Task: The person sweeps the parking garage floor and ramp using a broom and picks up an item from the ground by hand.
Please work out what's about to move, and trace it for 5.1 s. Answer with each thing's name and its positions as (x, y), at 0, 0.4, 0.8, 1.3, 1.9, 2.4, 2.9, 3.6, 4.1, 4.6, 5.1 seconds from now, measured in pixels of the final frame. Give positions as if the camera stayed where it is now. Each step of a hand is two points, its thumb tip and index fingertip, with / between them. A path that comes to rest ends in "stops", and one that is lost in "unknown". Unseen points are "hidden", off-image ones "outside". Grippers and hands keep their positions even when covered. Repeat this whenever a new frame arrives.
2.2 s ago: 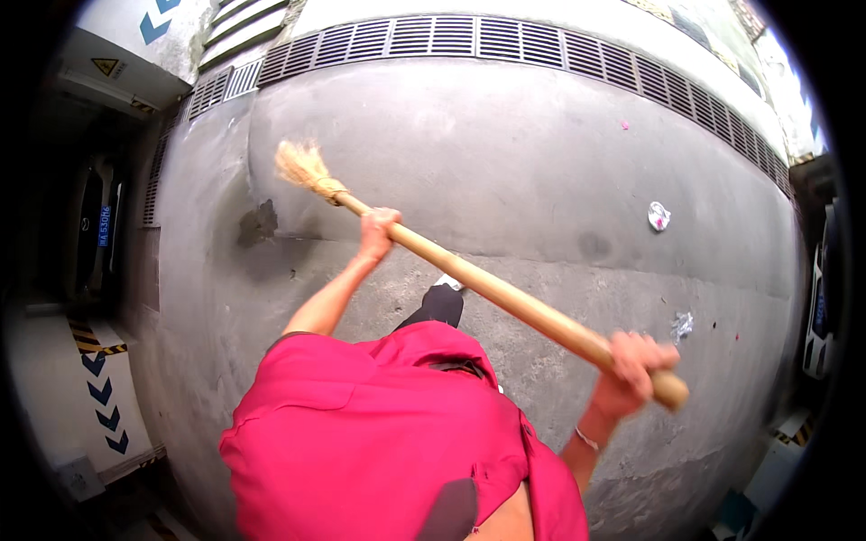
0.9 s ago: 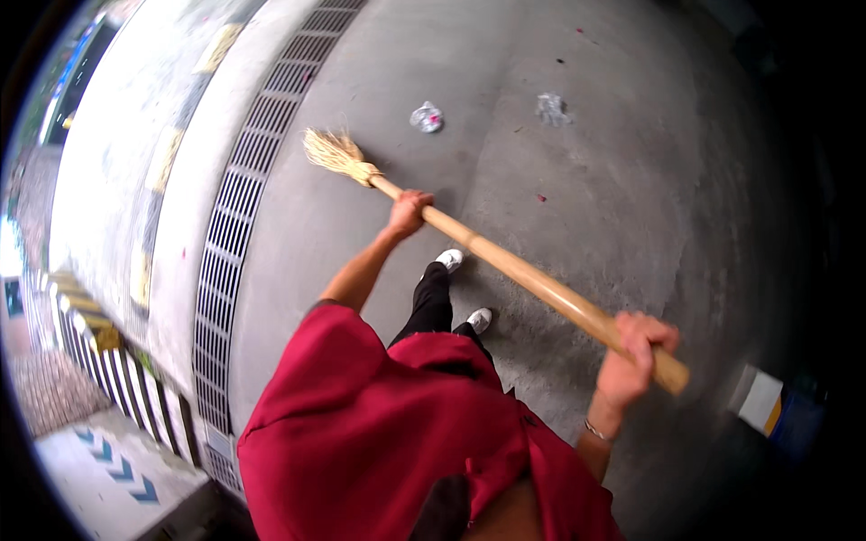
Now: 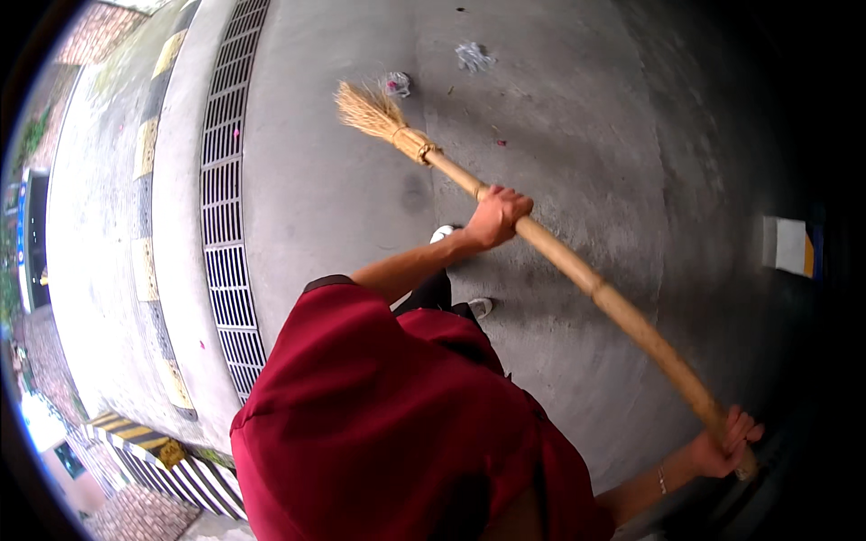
straw broom with bamboo handle: (530, 230) (598, 349) (478, 284) (595, 251) (590, 150) (564, 54) (632, 17) outside outside outside outside
crumpled clear plastic wad: (395, 84) (395, 84) (395, 84) (395, 84) (416, 3) (351, 42) stops
clear disposable plastic glove: (474, 57) (474, 57) (474, 57) (474, 57) outside outside stops
pink flower petal: outside outside outside outside outside outside outside outside (380, 2) (289, 53) (289, 53)
left hand: (519, 221)/(521, 213) (590, 370)/(596, 365) (467, 276)/(474, 275) (575, 257)/(582, 253) (585, 180)/(592, 178) (551, 83)/(556, 81) (631, 47)/(636, 45) outside outside outside outside
right hand: (737, 453)/(750, 429) outside (589, 518)/(576, 519) outside (745, 432)/(740, 428) (770, 168)/(767, 168) unknown

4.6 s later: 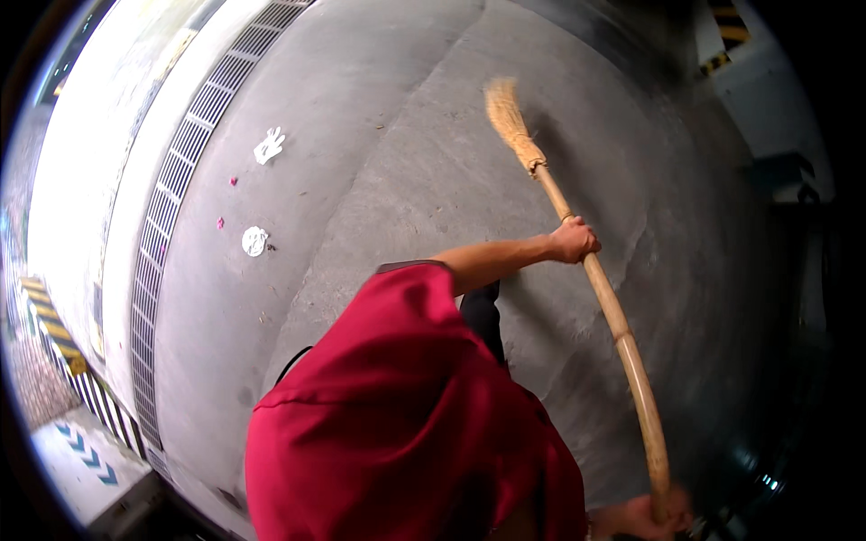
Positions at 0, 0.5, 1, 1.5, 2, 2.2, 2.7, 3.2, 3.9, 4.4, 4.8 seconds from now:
straw broom with bamboo handle: (591, 264) (494, 212) (487, 36) (408, 34) outside outside (256, 4) (194, 39) (143, 85) (111, 173) (107, 166)
clear disposable plastic glove: (269, 146) (269, 146) (269, 146) (210, 86) (210, 288) (210, 288) (210, 288) (210, 288) (210, 288) (198, 293) (232, 233)
pink flower petal: (234, 180) (234, 180) (234, 180) (234, 180) (234, 180) (234, 180) (157, 103) (250, 258) stops
left hand: (577, 256)/(581, 255) (469, 232)/(468, 225) (484, 61)/(485, 57) (412, 61)/(410, 55) outside outside (263, 21)/(261, 17) (208, 50)/(205, 48) (164, 88)/(159, 91) (130, 181)/(127, 180) (112, 168)/(110, 168)
right hand: (679, 520)/(683, 511) (727, 218)/(730, 214) (719, 70)/(722, 72) outside outside outside outside outside (123, 8)/(123, 8) (87, 94)/(84, 98) (56, 110)/(53, 117)

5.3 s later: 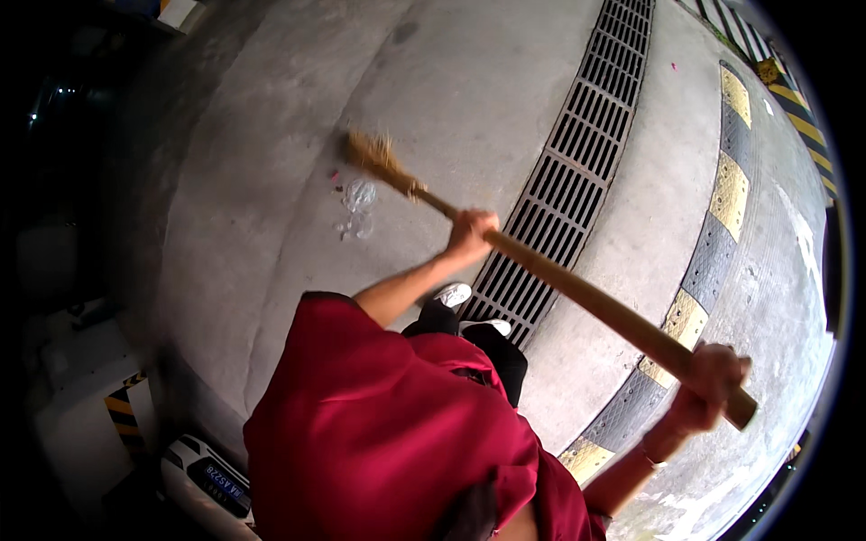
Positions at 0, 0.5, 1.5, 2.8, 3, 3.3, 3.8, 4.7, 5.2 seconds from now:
straw broom with bamboo handle: (503, 243) (628, 300) (760, 157) (796, 122) hidden hidden hidden hidden hidden
pink flower petal: hidden hidden hidden (771, 134) (771, 134) (771, 134) (771, 134) (812, 161) hidden
left hand: (495, 227)/(492, 229) (550, 259)/(549, 257) (734, 161)/(739, 161) (773, 123)/(774, 122) (796, 160)/(797, 160) unknown
right hand: (719, 397)/(735, 361) (756, 381)/(760, 379) unknown

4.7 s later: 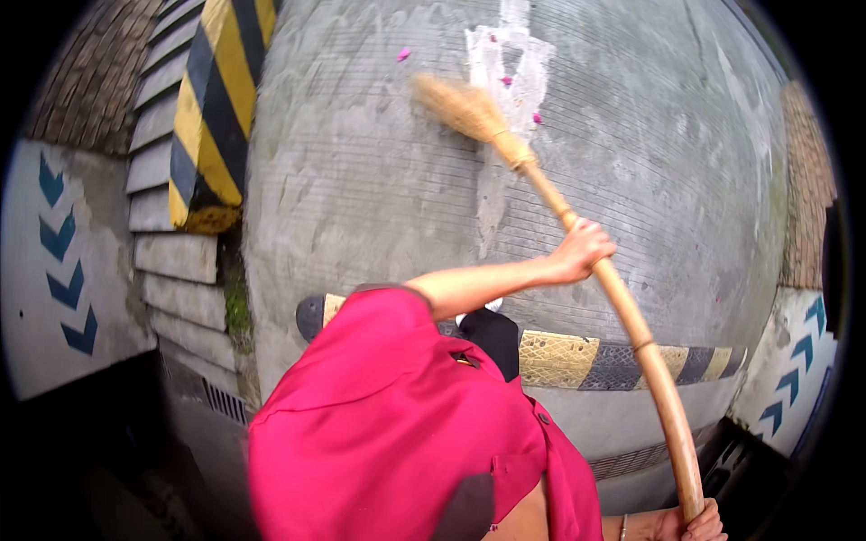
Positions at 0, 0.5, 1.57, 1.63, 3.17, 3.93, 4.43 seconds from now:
straw broom with bamboo handle: (602, 268) (606, 186) outside outside hidden hidden hidden
pink flower petal: (403, 55) outside outside outside hidden outside outside
left hand: (595, 258)/(600, 255) (560, 183)/(571, 177) (495, 25)/(499, 18) (491, 18)/(494, 12) outside outside unknown
right hand: (712, 536)/(714, 531) (759, 407)/(758, 411) (736, 49)/(744, 61) (714, 16)/(724, 27) unknown

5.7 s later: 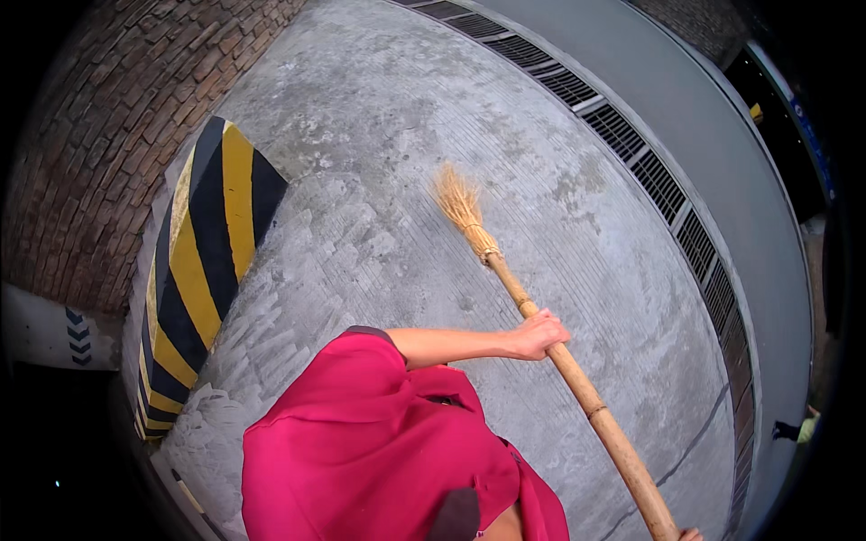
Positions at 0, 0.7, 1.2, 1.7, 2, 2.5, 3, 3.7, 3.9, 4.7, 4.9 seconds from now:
straw broom with bamboo handle: (555, 349) (474, 75) (440, 6) outside (391, 5) outside (398, 41) (494, 82) (522, 104) (676, 362) (684, 348)
left hand: (546, 347)/(553, 346) (474, 135)/(469, 128) (448, 32)/(443, 31) outside (407, 40)/(401, 40) (376, 19)/(371, 20) (402, 68)/(400, 70) (496, 124)/(498, 125) (516, 138)/(520, 137) (634, 377)/(638, 379) (652, 340)/(656, 341)
right hand: outside/(721, 535) outside outside outside outside outside outside (337, 22)/(324, 33) (431, 77)/(436, 99) (707, 452)/(694, 486) (678, 496)/(669, 510)

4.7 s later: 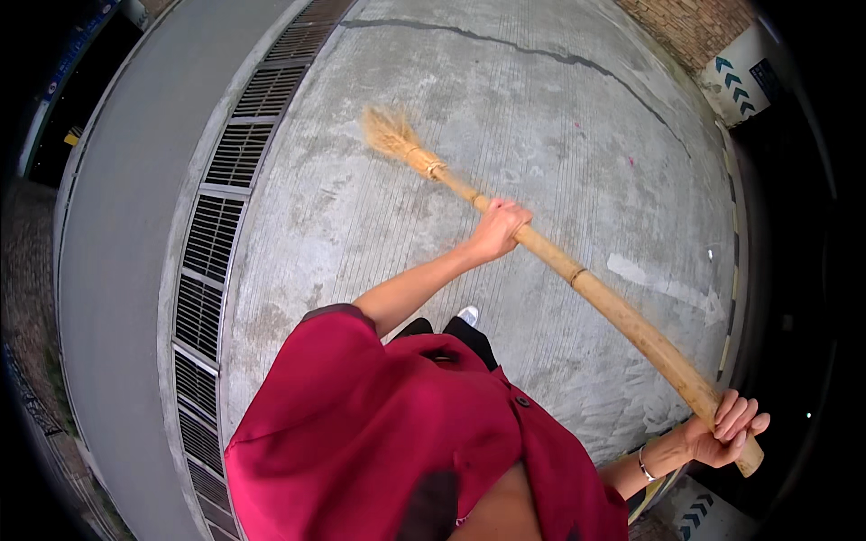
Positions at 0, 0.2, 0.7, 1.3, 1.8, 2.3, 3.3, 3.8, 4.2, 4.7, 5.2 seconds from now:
straw broom with bamboo handle: (534, 243) (487, 216) (493, 45) outside outside outside outside outside outside outside outside
left hand: (516, 232)/(519, 230) (450, 218)/(450, 214) (462, 94)/(463, 92) (462, 23)/(461, 21) outside outside outside outside outside outside outside
right hand: (741, 431)/(750, 424) (721, 267)/(727, 264) outside outside outside outside outside outside outside outside outside

